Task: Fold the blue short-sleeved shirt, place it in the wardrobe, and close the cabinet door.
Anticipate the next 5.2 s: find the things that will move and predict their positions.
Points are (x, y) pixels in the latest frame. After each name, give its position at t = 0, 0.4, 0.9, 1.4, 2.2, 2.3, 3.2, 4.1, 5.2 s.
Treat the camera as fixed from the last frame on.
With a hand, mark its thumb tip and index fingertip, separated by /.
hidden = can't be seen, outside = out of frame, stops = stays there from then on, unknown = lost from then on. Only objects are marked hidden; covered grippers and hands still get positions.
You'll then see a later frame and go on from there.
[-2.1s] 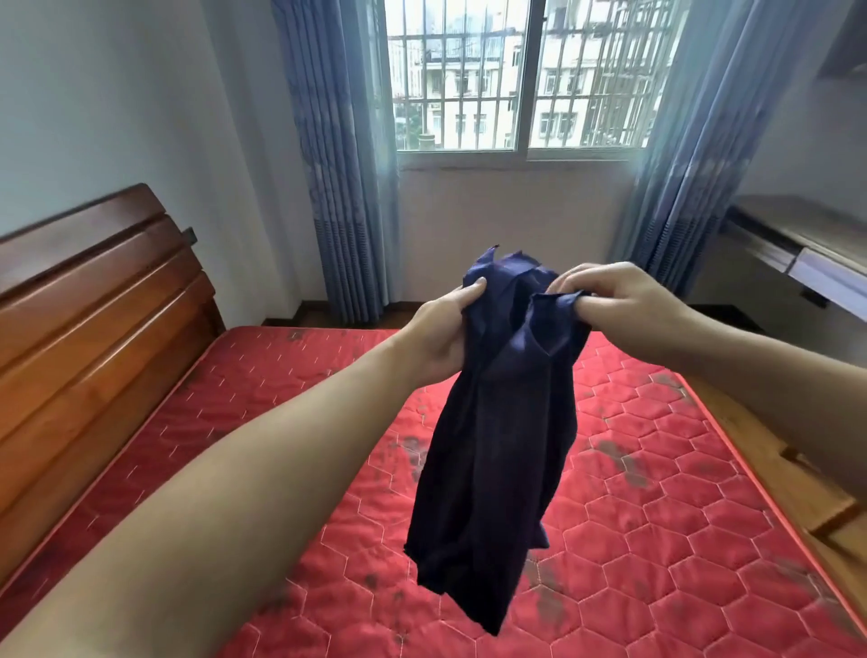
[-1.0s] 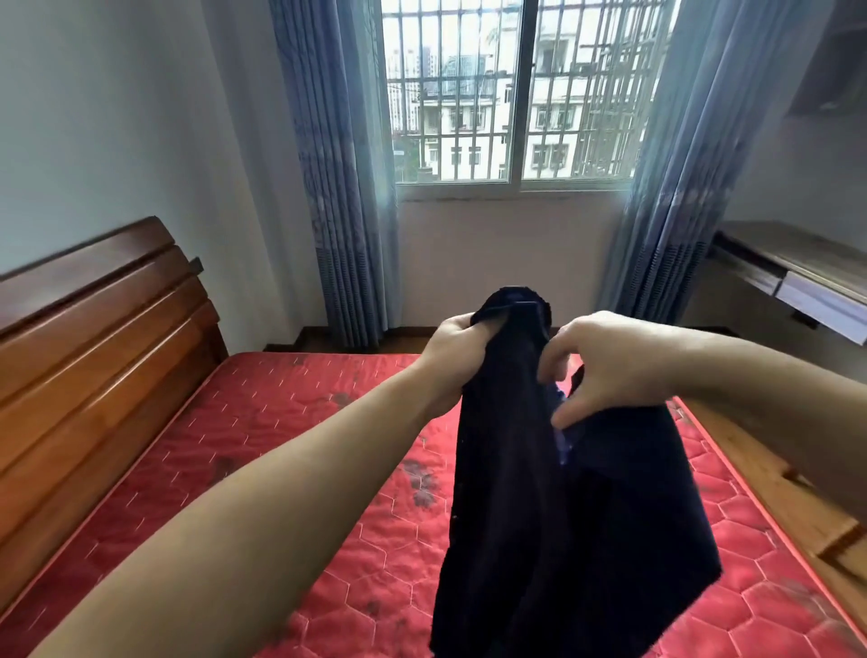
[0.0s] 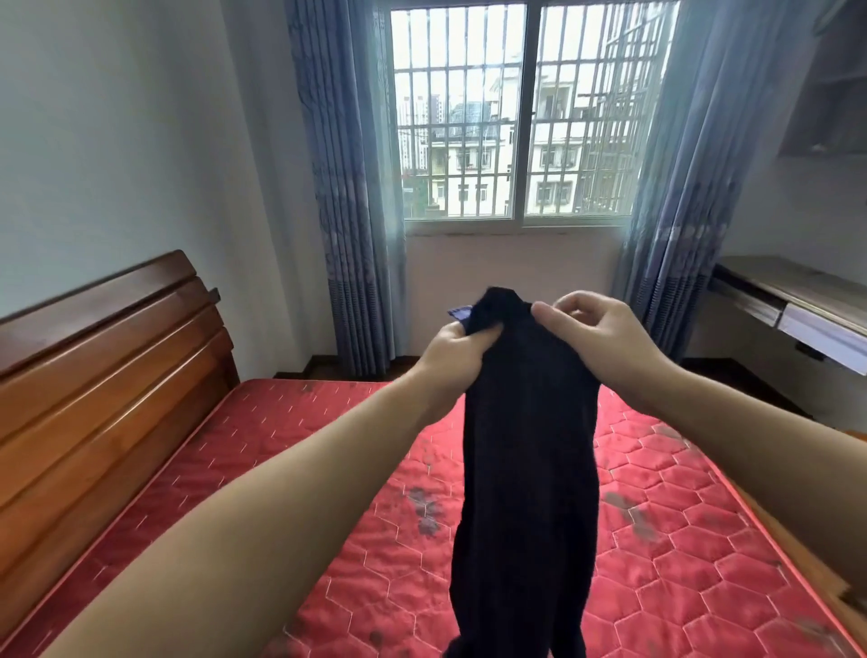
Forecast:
navy blue short-sleeved shirt: (526, 475) (483, 464) (472, 449) (496, 426) (505, 493) (493, 493) (508, 479) (532, 470) (525, 443)
left hand: (501, 324)/(515, 327) (449, 315)/(461, 320) (410, 331)/(419, 332) (415, 304)/(423, 314) (459, 386)/(473, 386) (442, 372)/(453, 384) (423, 401)/(421, 413) (455, 378)/(440, 368) (463, 353)/(458, 358)
right hand: (530, 304)/(543, 328) (579, 454)/(599, 440) (586, 397)/(605, 400) (549, 380)/(548, 355) (551, 464)/(535, 469) (554, 441)/(537, 440) (563, 397)/(560, 398) (598, 372)/(606, 354) (604, 398)/(617, 396)

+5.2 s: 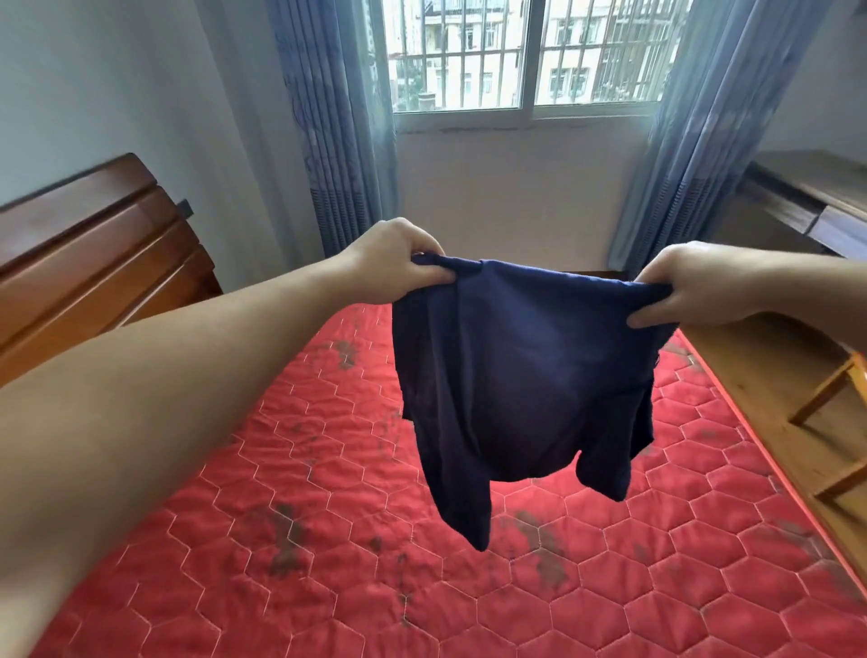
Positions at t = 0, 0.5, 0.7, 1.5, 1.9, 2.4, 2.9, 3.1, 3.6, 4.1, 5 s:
navy blue short-sleeved shirt: (526, 380) (524, 425) (505, 421) (527, 384) (520, 369) (478, 316) (492, 318) (477, 333) (454, 325) (489, 443) (522, 379)
left hand: (452, 272)/(445, 278) (450, 308)/(438, 321) (455, 308)/(447, 325) (553, 325)/(526, 318) (518, 238)/(537, 223) (473, 160)/(492, 145) (500, 153)/(523, 138) (458, 144)/(476, 133) (453, 147)/(476, 165) (442, 294)/(452, 304) (471, 355)/(480, 356)
right hand: (627, 326)/(643, 323) (617, 345)/(640, 356) (575, 375)/(592, 402) (559, 279)/(538, 312) (544, 386)/(561, 322) (504, 453)/(499, 389) (461, 398)/(468, 352) (480, 388)/(479, 370) (444, 384)/(441, 348) (514, 346)/(491, 336) (515, 331)/(496, 314)

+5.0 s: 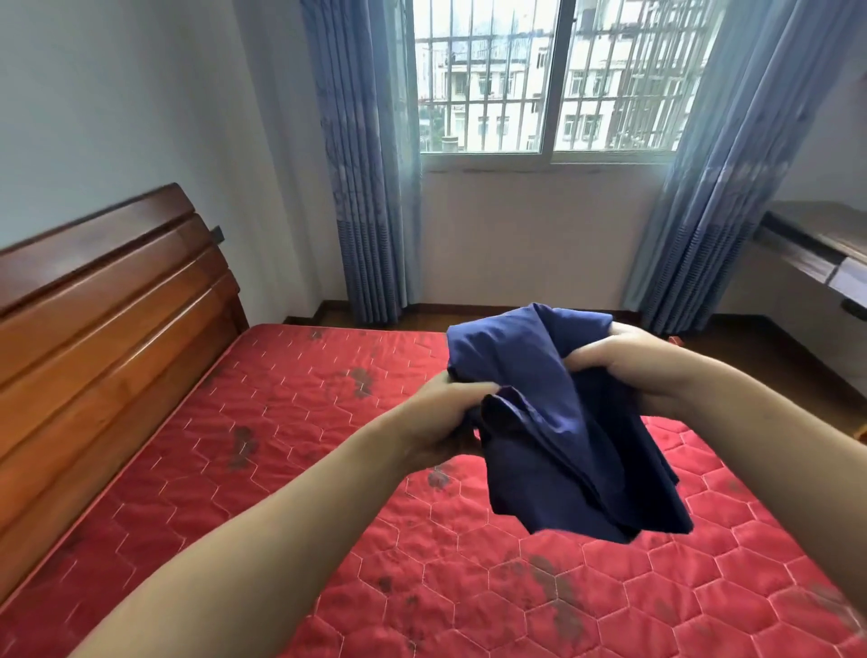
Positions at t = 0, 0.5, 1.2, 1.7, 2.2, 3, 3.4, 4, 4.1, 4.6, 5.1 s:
navy blue short-sleeved shirt: (562, 423) (488, 424) outside hidden hidden hidden hidden hidden hidden hidden hidden
left hand: (513, 397)/(522, 399) (415, 388)/(413, 391) outside unknown
right hand: (553, 375)/(535, 358) (497, 427)/(485, 402) outside unknown

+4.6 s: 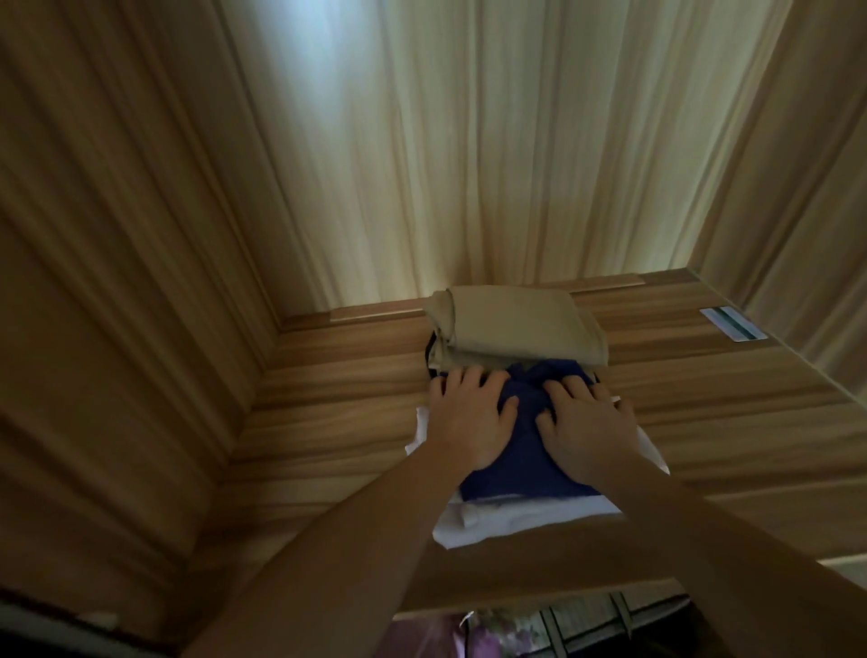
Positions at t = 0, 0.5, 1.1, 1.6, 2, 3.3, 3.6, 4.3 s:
navy blue short-sleeved shirt: (526, 434) (529, 490) (529, 490) (529, 490) (529, 490) hidden hidden hidden
sliding wardrobe door: outside outside outside hidden hidden (259, 195) (606, 154) (775, 153)
left hand: (512, 393)/(505, 376) (419, 477)/(416, 436) unknown
right hand: (540, 407)/(544, 386) (511, 452)/(529, 400) outside/(140, 570) unknown

